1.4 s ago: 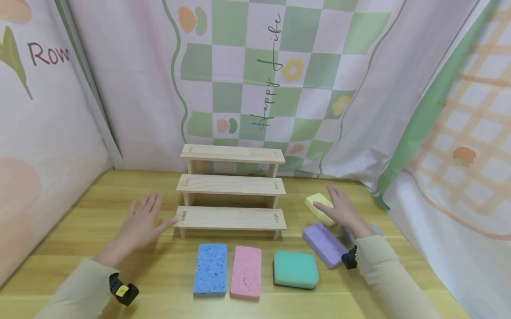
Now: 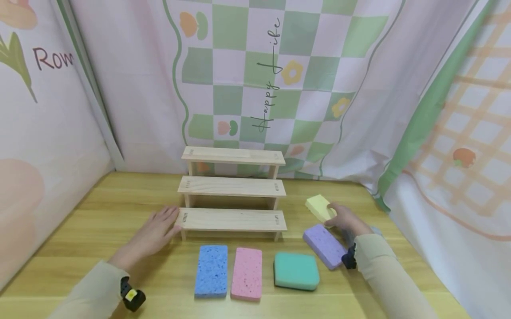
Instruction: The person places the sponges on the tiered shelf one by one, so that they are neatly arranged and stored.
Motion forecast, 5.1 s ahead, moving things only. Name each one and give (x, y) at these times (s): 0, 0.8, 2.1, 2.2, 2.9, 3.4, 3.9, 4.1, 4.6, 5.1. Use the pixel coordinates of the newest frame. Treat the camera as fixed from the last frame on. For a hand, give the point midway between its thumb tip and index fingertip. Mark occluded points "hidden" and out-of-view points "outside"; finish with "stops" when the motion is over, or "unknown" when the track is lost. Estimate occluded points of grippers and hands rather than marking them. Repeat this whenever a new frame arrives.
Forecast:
yellow sponge: (321, 208) (321, 209) (321, 208) (321, 208) (321, 209) (322, 209) (320, 197) (320, 192) (316, 177) (306, 159)
right hand: (338, 215) (338, 215) (338, 216) (338, 216) (339, 216) (341, 213) (339, 201) (339, 196) (336, 180) (326, 163)

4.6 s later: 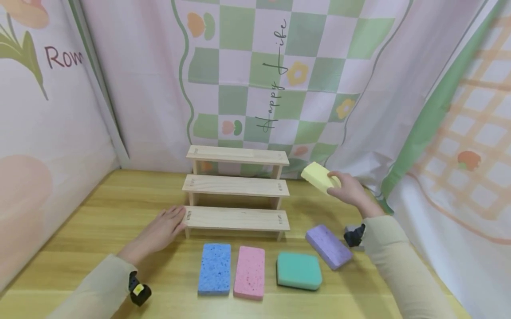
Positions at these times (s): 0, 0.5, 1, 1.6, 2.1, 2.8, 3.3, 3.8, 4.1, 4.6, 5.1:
yellow sponge: (319, 177) (310, 159) (284, 142) (252, 132) (230, 138) (221, 149) stops
right hand: (339, 181) (330, 163) (304, 146) (272, 138) (251, 144) (242, 154) (241, 153) (240, 153) (240, 153) (245, 152) (262, 148)

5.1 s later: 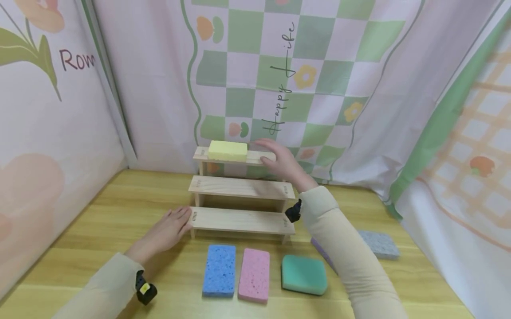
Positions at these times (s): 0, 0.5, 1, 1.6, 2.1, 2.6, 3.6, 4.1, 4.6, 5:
gray sponge: (379, 245) (379, 245) (379, 245) (379, 245) (379, 245) (379, 245) (379, 245) (369, 245) stops
right hand: (268, 150) (289, 153) (306, 162) (326, 173) (348, 179) (367, 195) (382, 228) (382, 242) stops

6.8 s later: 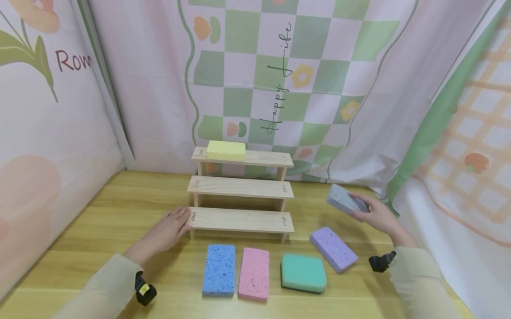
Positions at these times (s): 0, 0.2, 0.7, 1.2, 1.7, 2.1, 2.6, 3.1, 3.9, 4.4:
gray sponge: (347, 201) (343, 195) (331, 181) (316, 170) (302, 161) (293, 158) (280, 155) (273, 153) (268, 154) (267, 154)
right hand: (361, 201) (357, 196) (345, 181) (330, 171) (315, 162) (306, 159) (295, 156) (287, 153) (281, 155) (281, 155)

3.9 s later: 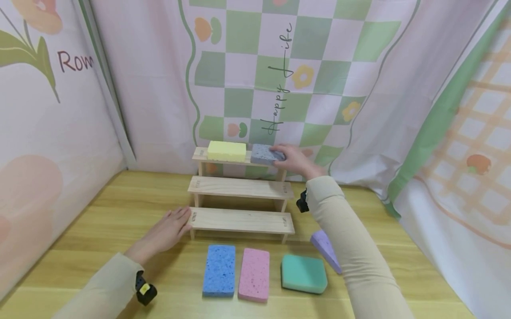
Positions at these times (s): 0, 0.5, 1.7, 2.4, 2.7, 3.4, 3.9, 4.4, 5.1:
right hand: (282, 156) (282, 156) (297, 162) (308, 178) (312, 186) (325, 203) (334, 217) (338, 235) (340, 252)

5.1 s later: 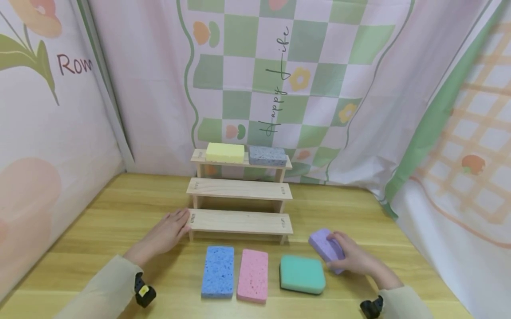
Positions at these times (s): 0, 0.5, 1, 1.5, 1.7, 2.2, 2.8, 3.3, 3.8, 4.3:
purple sponge: (329, 248) (329, 248) (329, 246) (328, 228) (326, 221) (311, 206) (288, 195) (275, 191) (261, 186) (243, 182)
right hand: (338, 252) (340, 254) (344, 249) (344, 232) (342, 225) (329, 211) (305, 200) (293, 196) (280, 191) (261, 188)

